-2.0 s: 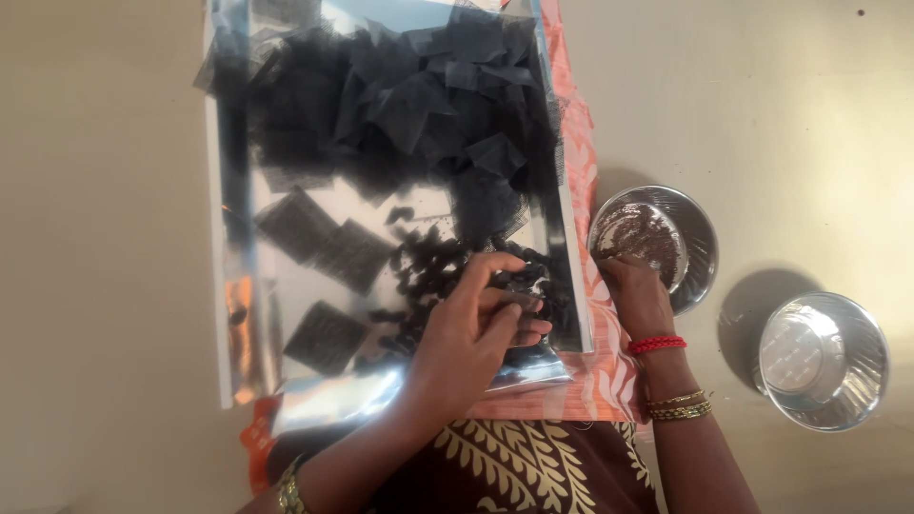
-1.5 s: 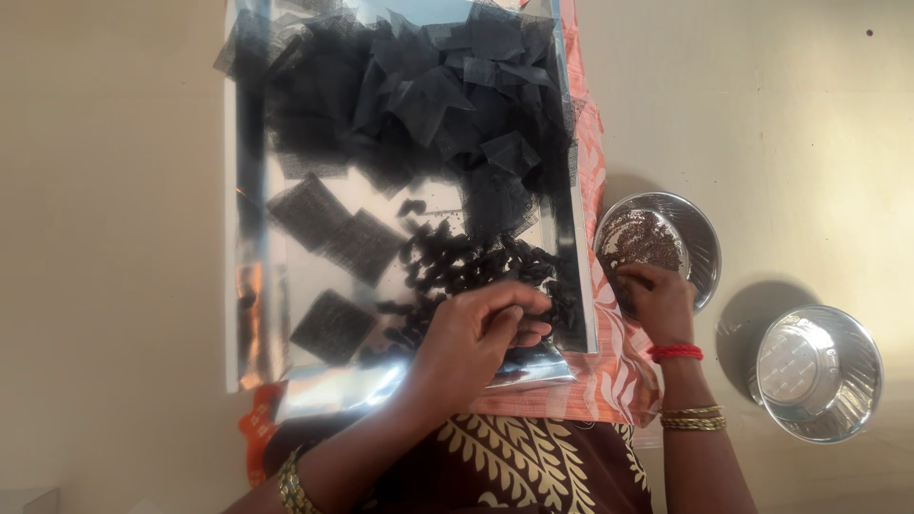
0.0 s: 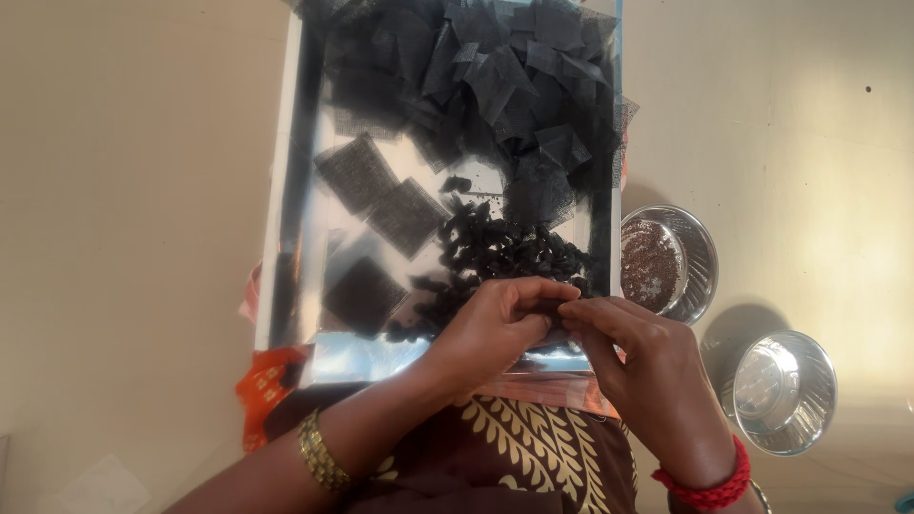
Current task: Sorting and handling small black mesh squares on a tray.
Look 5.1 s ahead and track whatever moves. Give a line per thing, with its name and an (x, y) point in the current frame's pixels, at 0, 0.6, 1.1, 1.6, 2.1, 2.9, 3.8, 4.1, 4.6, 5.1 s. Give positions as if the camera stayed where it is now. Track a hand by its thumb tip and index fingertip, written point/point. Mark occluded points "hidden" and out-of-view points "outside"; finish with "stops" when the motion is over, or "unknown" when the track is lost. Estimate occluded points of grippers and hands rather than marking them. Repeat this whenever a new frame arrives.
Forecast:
left hand: (546, 326)/(576, 296) (540, 322)/(571, 295) (539, 323)/(569, 296) (542, 321)/(571, 294) (542, 315)/(567, 286) (540, 313)/(565, 282) (540, 313)/(560, 285) (527, 309)/(556, 287) (531, 306)/(542, 265) (532, 304)/(548, 299)
right hand: (579, 327)/(567, 306) (646, 287)/(647, 281) (641, 286)/(643, 284) (562, 324)/(560, 303) (572, 354)/(576, 312) (569, 327)/(567, 309) (566, 323)/(564, 308) (566, 325)/(562, 313) (561, 324)/(559, 306) (556, 324)/(548, 307)

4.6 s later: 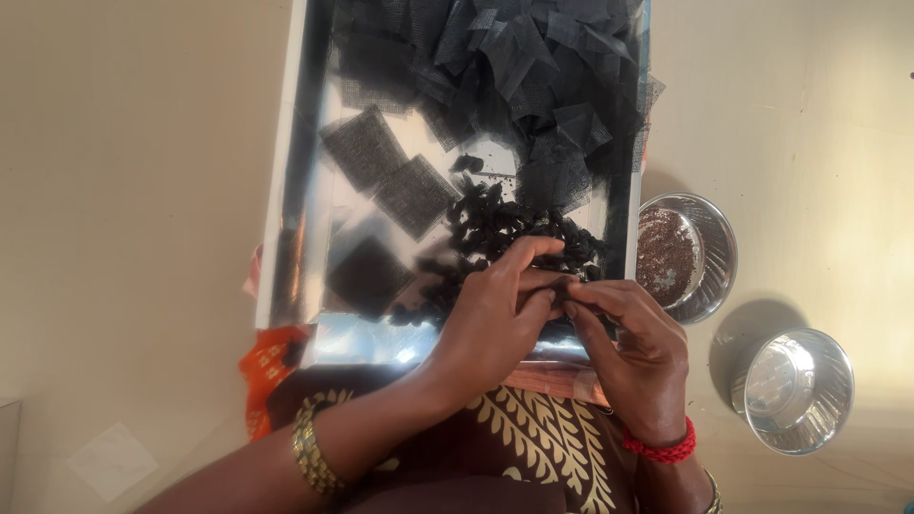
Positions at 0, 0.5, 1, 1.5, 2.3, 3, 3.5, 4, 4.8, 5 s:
black mesh square: (561, 293) (553, 295) (564, 292) (561, 298) (576, 294) (581, 296) (567, 285) (563, 282) (562, 287) (556, 291)
left hand: (546, 293)/(559, 251) (546, 292)/(563, 287) (567, 314)/(568, 285) (554, 302)/(559, 294) (561, 310)/(566, 273) (567, 305)/(580, 289) (561, 290)/(566, 278) (556, 288)/(554, 282) (555, 291)/(564, 275) (552, 294)/(560, 277)
right hand: (576, 315)/(575, 295) (570, 314)/(563, 296) (586, 309)/(581, 294) (573, 314)/(569, 301) (586, 310)/(582, 294) (591, 306)/(585, 290) (588, 293)/(573, 281) (572, 306)/(566, 280) (579, 306)/(568, 292) (560, 317)/(561, 294)

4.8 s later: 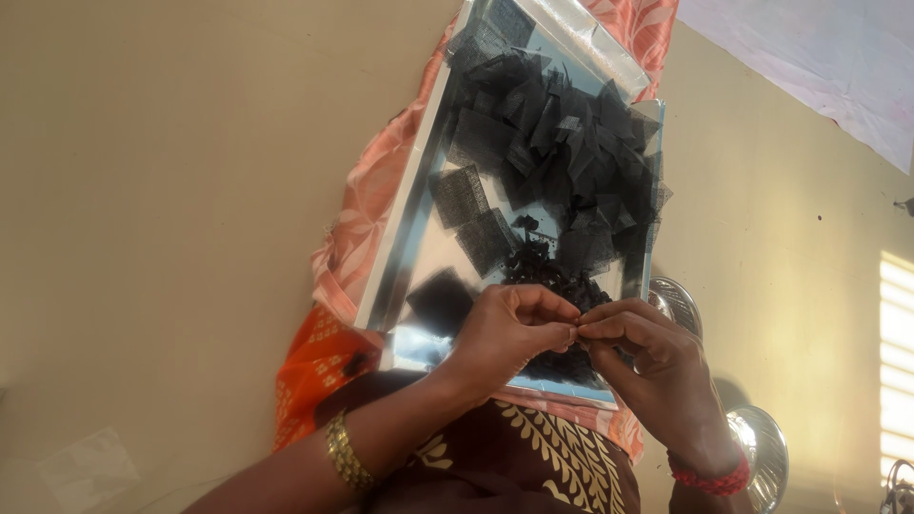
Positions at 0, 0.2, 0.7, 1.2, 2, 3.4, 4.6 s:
black mesh square: (576, 328) (572, 330) (591, 332) (580, 369) (605, 364) hidden hidden
left hand: (571, 331)/(576, 319) (569, 333)/(572, 320) (582, 336)/(588, 327) (571, 362)/(575, 356) (603, 382)/(607, 370) (558, 371)/(546, 354) (532, 350)/(533, 335)
right hand: (590, 346)/(581, 333) (576, 353)/(579, 333) (606, 326)/(600, 317) (595, 386)/(584, 362) (623, 359)/(619, 337) (573, 403)/(555, 338) (551, 169)/(578, 146)

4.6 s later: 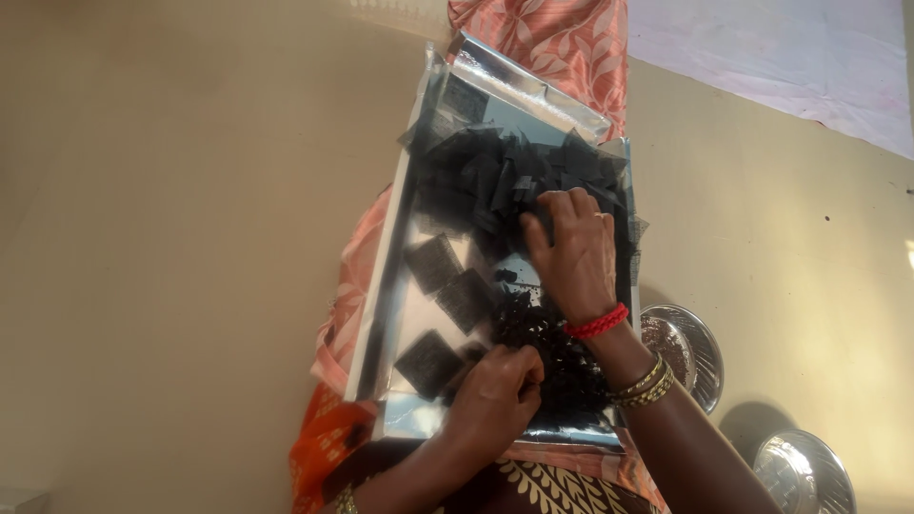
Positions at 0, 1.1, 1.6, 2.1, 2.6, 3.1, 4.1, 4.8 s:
black mesh square: hidden (550, 362) (553, 386) (554, 381) (556, 380) (553, 382) stops
left hand: (534, 395)/(533, 381) (544, 351)/(550, 356) (555, 380)/(562, 372) (555, 375)/(566, 366) (555, 373)/(568, 366) (555, 373)/(572, 374) (546, 369)/(568, 371) (548, 369)/(568, 371)
right hand: (520, 224)/(541, 200) (580, 381)/(576, 359) (639, 376)/(638, 365) (646, 374)/(642, 364) (679, 369)/(676, 358) (578, 382)/(567, 366) (575, 377)/(558, 365) (574, 373)/(561, 359)

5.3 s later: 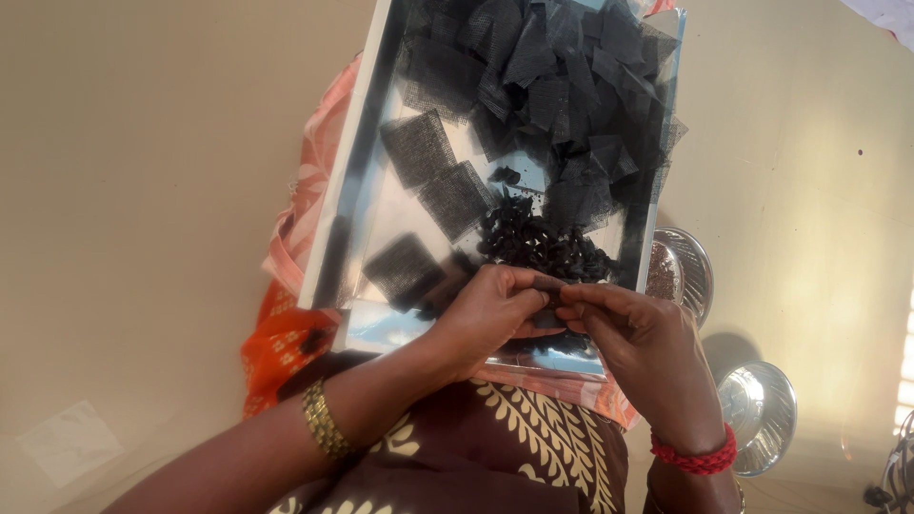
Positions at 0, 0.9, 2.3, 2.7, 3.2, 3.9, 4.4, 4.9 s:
black mesh square: (547, 303) (554, 303) (543, 291) (547, 279) (551, 273) (550, 283) (548, 285) (542, 288)
left hand: (547, 295)/(572, 296) (545, 292)/(567, 293) (537, 276)/(558, 272) (537, 269)/(559, 264) (536, 267)/(558, 254) (531, 267)/(552, 263) (539, 276)/(550, 271) (534, 274)/(542, 268)
right hand: (584, 310)/(569, 289) (722, 288)/(725, 279) (543, 329)/(556, 295) (550, 314)/(566, 284) (560, 290)/(576, 272) (565, 297)/(567, 272) (560, 294)/(558, 277) (563, 295)/(559, 279)

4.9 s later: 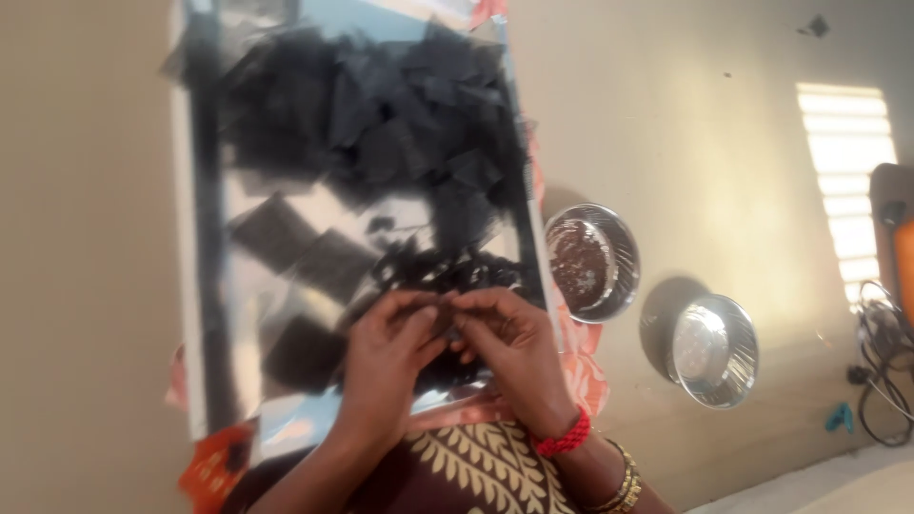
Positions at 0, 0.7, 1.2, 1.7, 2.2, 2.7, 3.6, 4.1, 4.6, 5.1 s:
black mesh square: (441, 317) (445, 319) (438, 316) (445, 314) (463, 322) (463, 323) (465, 324) (461, 321) (458, 321) (469, 330)
left hand: (428, 307)/(437, 298) (424, 307)/(438, 294) (425, 303)/(437, 290) (433, 317)/(447, 307) (449, 322)/(458, 313) (448, 326)/(466, 319) (451, 331)/(471, 318) (449, 327)/(467, 320) (451, 331)/(458, 325) (458, 340)/(467, 329)
right hand: (462, 317)/(455, 302) (465, 318)/(450, 308) (450, 339)/(448, 311) (456, 324)/(445, 293) (476, 321)/(465, 309) (483, 323)/(472, 309) (477, 325)/(461, 315) (474, 326)/(460, 320) (463, 339)/(451, 328) (474, 324)/(475, 333)

